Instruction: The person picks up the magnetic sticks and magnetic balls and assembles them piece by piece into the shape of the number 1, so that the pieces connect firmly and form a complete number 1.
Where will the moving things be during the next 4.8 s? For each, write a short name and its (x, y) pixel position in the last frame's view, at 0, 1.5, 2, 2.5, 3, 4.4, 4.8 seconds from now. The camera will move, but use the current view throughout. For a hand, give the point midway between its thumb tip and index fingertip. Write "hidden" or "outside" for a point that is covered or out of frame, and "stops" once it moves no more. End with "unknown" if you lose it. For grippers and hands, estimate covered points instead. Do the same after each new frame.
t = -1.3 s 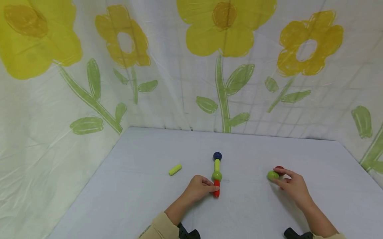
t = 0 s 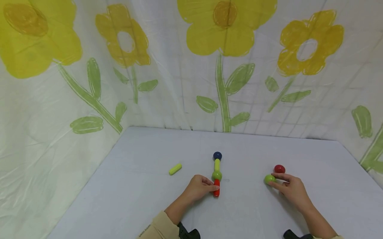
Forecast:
green magnetic ball: (269, 180) (246, 186) (237, 189) (227, 187) (230, 192) (219, 195) (219, 196)
right hand: (268, 179) (245, 183) (235, 186) (227, 189) (227, 191) (218, 195) (218, 195)

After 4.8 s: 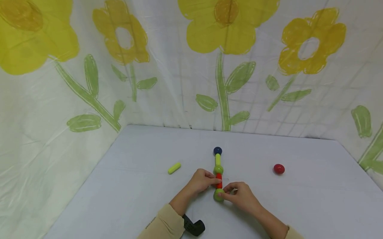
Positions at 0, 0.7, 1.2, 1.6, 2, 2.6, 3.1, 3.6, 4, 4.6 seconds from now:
green magnetic ball: (219, 195) (218, 195) (219, 195) (219, 195) (219, 195) (219, 194) (218, 191) (218, 187) stops
yellow-green magnetic stick: (174, 168) (174, 168) (175, 167) (174, 167) (174, 167) (179, 167) (188, 172) (200, 181) (206, 191) (214, 198)
chain of magnetic sticks and balls: (218, 169) (218, 169) (218, 169) (218, 169) (218, 169) (218, 169) (218, 167) (217, 164) stops
left hand: (217, 182) (184, 164) (173, 167) (172, 168) (172, 168) (176, 168) (185, 172) (198, 180) (204, 190) (212, 197)
right hand: (218, 194) (218, 194) (217, 194) (217, 194) (217, 194) (218, 193) (217, 189) (217, 185) stops

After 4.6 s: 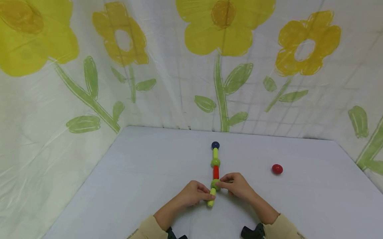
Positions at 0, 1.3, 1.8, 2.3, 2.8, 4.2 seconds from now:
right hand: (215, 184) (214, 184) (214, 184) (214, 184) (214, 184) (251, 163)

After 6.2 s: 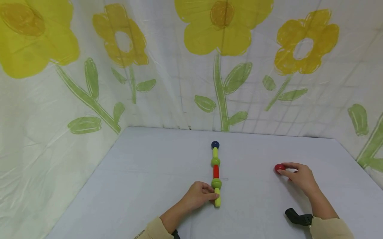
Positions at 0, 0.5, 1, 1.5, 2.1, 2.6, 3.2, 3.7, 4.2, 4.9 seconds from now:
red magnetic ball: (279, 169) (279, 169) (270, 176) (254, 188) (246, 199) (238, 201) (221, 208) (219, 207) stops
right hand: (278, 168) (279, 168) (270, 175) (254, 187) (246, 197) (237, 198) (219, 205) stops

